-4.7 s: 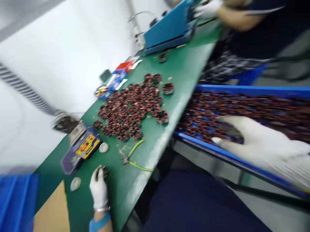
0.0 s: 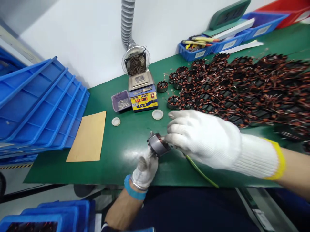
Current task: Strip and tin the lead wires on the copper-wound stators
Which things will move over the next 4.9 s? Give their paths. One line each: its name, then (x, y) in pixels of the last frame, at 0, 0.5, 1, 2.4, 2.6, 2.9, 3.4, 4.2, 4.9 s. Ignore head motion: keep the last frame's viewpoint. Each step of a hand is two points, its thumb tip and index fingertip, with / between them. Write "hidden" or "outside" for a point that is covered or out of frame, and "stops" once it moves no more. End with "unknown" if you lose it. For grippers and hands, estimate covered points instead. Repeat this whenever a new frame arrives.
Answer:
green-handled wire cutters: (192, 161) (192, 161) (192, 161) (192, 161) (192, 161) (192, 161) (188, 149) (191, 152) (191, 152)
copper-wound stator: (158, 145) (152, 148) (147, 150) (159, 153) (156, 160) (143, 148) (144, 143) (164, 145) (168, 152)
right hand: (172, 135)/(169, 140) (173, 136)/(173, 144) (181, 137)/(174, 132) unknown

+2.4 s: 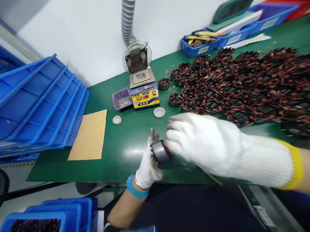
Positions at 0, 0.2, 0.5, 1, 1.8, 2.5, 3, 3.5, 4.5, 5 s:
green-handled wire cutters: (206, 173) (206, 173) (206, 173) (193, 148) stops
copper-wound stator: (161, 151) (159, 158) (145, 147) (145, 141) (166, 143) (171, 150) (179, 154) (186, 154) (168, 107) (168, 104)
left hand: (160, 156)/(159, 135) (150, 144)/(159, 149) (133, 137)/(144, 139) (130, 132)/(141, 134) unknown

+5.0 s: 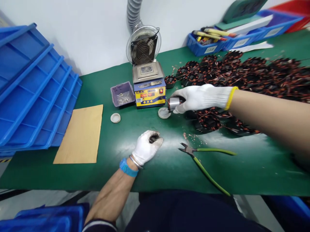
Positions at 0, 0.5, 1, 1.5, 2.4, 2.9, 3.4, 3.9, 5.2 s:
copper-wound stator: (175, 104) (176, 101) (173, 97) (173, 102) (156, 49) (152, 54) (151, 57) (168, 44) outside
left hand: (161, 140)/(160, 137) (161, 141)/(160, 138) (162, 142)/(161, 138) (163, 142)/(162, 138) (163, 142)/(162, 138) (164, 143)/(163, 138) (165, 143)/(163, 138) (162, 140)/(159, 133) outside
right hand: (175, 110)/(174, 105) (175, 104)/(171, 99) (174, 100)/(171, 98) (165, 104)/(176, 106) (143, 51)/(155, 53) (136, 48)/(143, 47) (139, 54)/(143, 48) (160, 63)/(165, 40) unknown

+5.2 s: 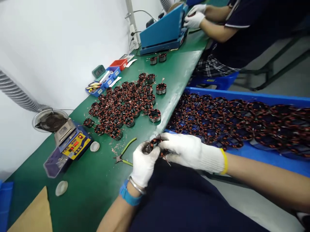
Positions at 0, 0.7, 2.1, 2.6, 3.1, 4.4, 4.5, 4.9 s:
green-handled wire cutters: (125, 156) (125, 156) (125, 156) (125, 156) (125, 155) (113, 167) (110, 169) (110, 169)
copper-wound stator: (158, 147) (299, 160) hidden hidden hidden hidden hidden hidden
copper-wound stator: (115, 133) (115, 133) (116, 133) (108, 150) (96, 175) (87, 181) (83, 196) (83, 183)
left hand: (161, 146)/(153, 142) (145, 156)/(138, 152) (99, 179)/(101, 178) unknown

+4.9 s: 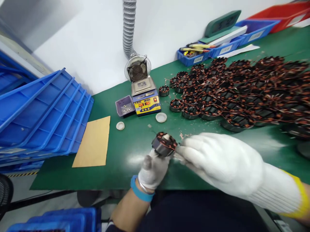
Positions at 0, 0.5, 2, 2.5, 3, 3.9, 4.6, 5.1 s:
green-handled wire cutters: (195, 157) (195, 157) hidden hidden hidden (204, 178) stops
copper-wound stator: (164, 145) (161, 153) (162, 154) (162, 155) (153, 151) (159, 160) (156, 159) (166, 156)
left hand: (149, 151)/(171, 140) (151, 136)/(162, 143) (140, 156)/(161, 136) (173, 150)/(167, 146) (143, 136)/(151, 142) (155, 141)/(157, 154) unknown
right hand: (179, 151)/(179, 156) (183, 141)/(183, 137) (178, 147)/(178, 157) (179, 156)/(180, 168) unknown

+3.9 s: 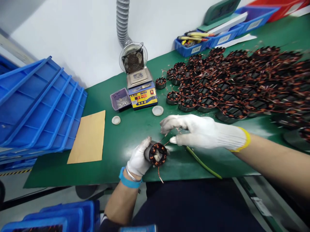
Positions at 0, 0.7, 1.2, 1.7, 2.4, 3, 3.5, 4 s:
copper-wound stator: (156, 153) (153, 153) (163, 149) (166, 148) (149, 137) (160, 148) (165, 149) (164, 165)
right hand: (169, 137)/(162, 135) (162, 144)/(159, 150) (165, 135)/(164, 143) (169, 135)/(167, 142) (171, 136)/(167, 132) (167, 131)/(164, 137) (169, 138)/(165, 144) (172, 141)/(169, 151)

